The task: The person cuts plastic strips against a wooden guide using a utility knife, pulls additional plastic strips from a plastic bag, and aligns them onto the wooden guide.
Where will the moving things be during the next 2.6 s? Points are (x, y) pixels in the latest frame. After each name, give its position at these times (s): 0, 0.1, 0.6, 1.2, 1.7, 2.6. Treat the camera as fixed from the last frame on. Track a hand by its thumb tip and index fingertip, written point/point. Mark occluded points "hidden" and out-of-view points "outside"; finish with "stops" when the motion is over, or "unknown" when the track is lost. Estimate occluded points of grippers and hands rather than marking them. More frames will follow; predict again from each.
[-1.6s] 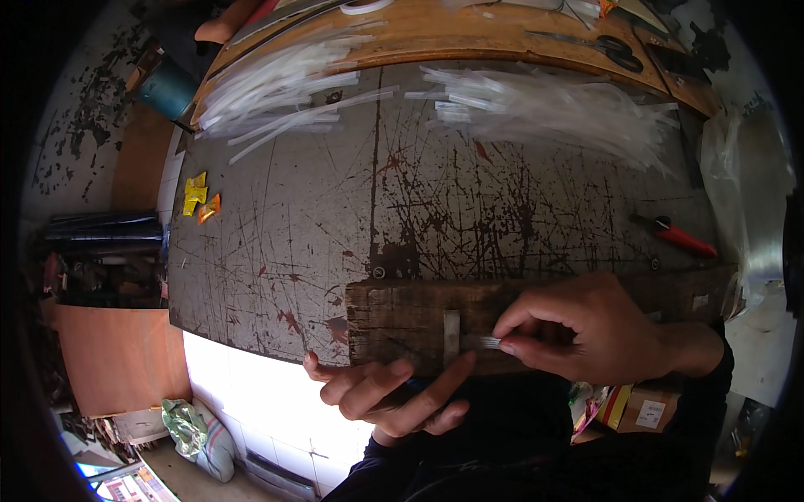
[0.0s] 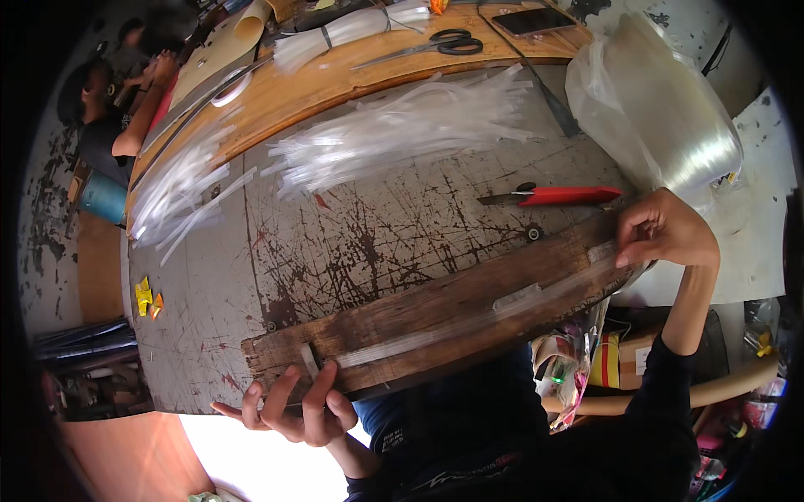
long clear plastic strip: (484, 318) (485, 314) (480, 315) (473, 314) (467, 318) (464, 320)
right hand: (615, 265)/(627, 256) (616, 254)/(633, 248) (611, 254)/(639, 245) (606, 267)/(610, 251) (513, 353)/(568, 261) (406, 418)/(404, 341)

